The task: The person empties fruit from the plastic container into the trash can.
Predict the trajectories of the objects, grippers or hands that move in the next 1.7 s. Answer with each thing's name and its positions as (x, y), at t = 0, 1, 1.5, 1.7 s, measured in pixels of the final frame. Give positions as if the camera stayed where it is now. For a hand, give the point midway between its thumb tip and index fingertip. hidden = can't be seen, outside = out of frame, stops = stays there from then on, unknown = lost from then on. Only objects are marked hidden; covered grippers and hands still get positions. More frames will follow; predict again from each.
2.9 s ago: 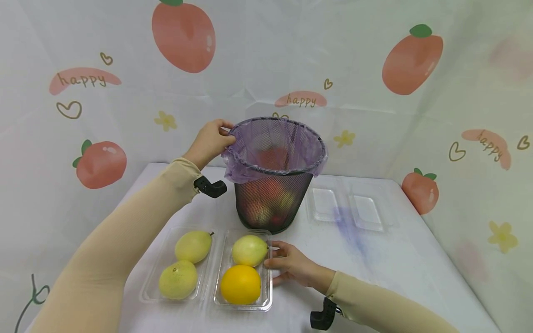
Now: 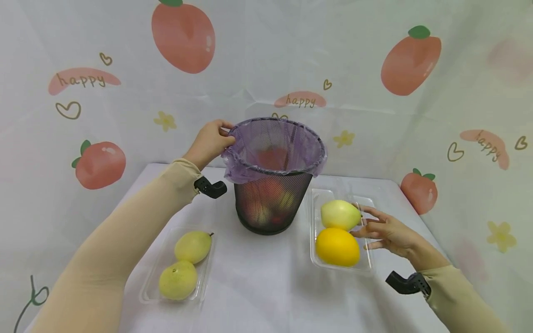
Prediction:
clear plastic container: (341, 231) (373, 155) (353, 114) (331, 110)
orange: (337, 247) (368, 159) (347, 122) (327, 121)
yellow-green pear: (341, 215) (382, 139) (364, 100) (343, 96)
right hand: (359, 218) (402, 145) (377, 107) (355, 100)

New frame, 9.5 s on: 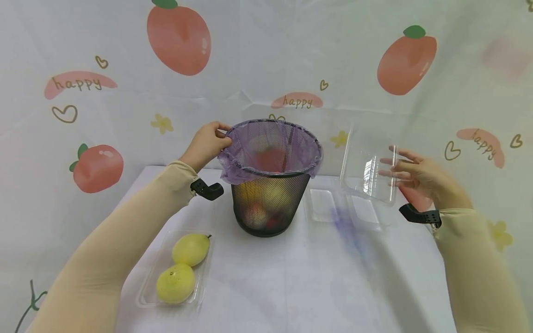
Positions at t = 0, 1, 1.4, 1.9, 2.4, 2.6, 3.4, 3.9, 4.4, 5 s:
clear plastic container: (371, 166) (335, 253) (336, 259) (337, 258) (336, 257) stops
right hand: (389, 159) (346, 235) (347, 241) (350, 243) (350, 244) (351, 245) (350, 243) (354, 226) (359, 197) (310, 193)

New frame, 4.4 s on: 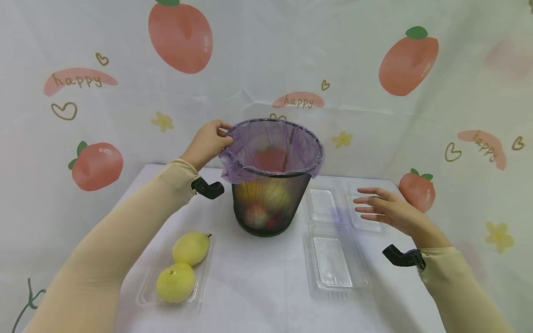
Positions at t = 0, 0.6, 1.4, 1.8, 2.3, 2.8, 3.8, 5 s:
clear plastic container: (176, 268) (176, 268) (176, 268) (176, 268) (176, 268) (176, 268) (179, 269) (235, 282)
yellow-green pear: (191, 249) (191, 249) (191, 249) (191, 249) (191, 249) (191, 249) (192, 249) (235, 257)
yellow-green pear: (175, 283) (175, 283) (175, 283) (175, 283) (175, 283) (175, 283) (178, 284) (233, 298)
right hand: (360, 197) (311, 193) (233, 233) (218, 249) (210, 255) (206, 256) (204, 258) (253, 255)

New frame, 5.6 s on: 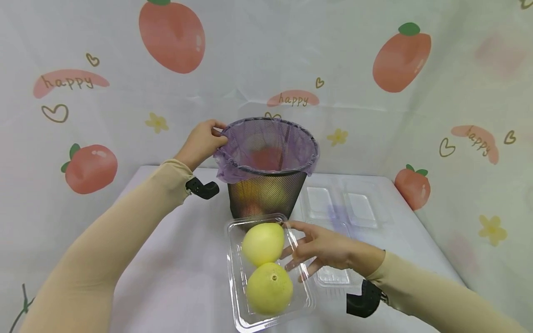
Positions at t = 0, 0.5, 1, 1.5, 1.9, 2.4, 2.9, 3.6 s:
clear plastic container: (269, 272) (286, 254) (299, 204) (294, 145) (278, 124) stops
yellow-green pear: (263, 243) (277, 220) (288, 174) (286, 118) (280, 101) (281, 102) (279, 107) (273, 109)
yellow-green pear: (269, 289) (291, 271) (304, 223) (293, 158) (277, 136) (272, 132) (269, 139) (272, 143)
right hand: (285, 242) (304, 216) (320, 172) (315, 126) (301, 109) (296, 106) (298, 102) (296, 97)

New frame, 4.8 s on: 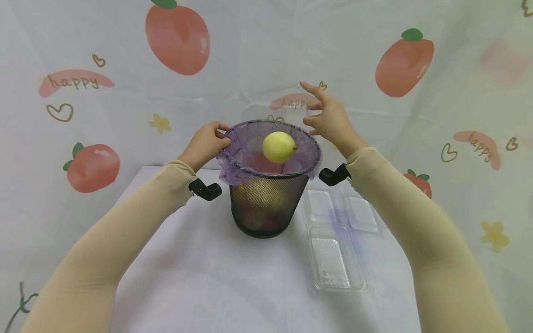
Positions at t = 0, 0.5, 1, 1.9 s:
clear plastic container: (280, 122) (290, 107) (291, 107) (304, 97)
yellow-green pear: (279, 147) (256, 170) stops
right hand: (303, 97) (313, 85) (314, 88) (328, 88)

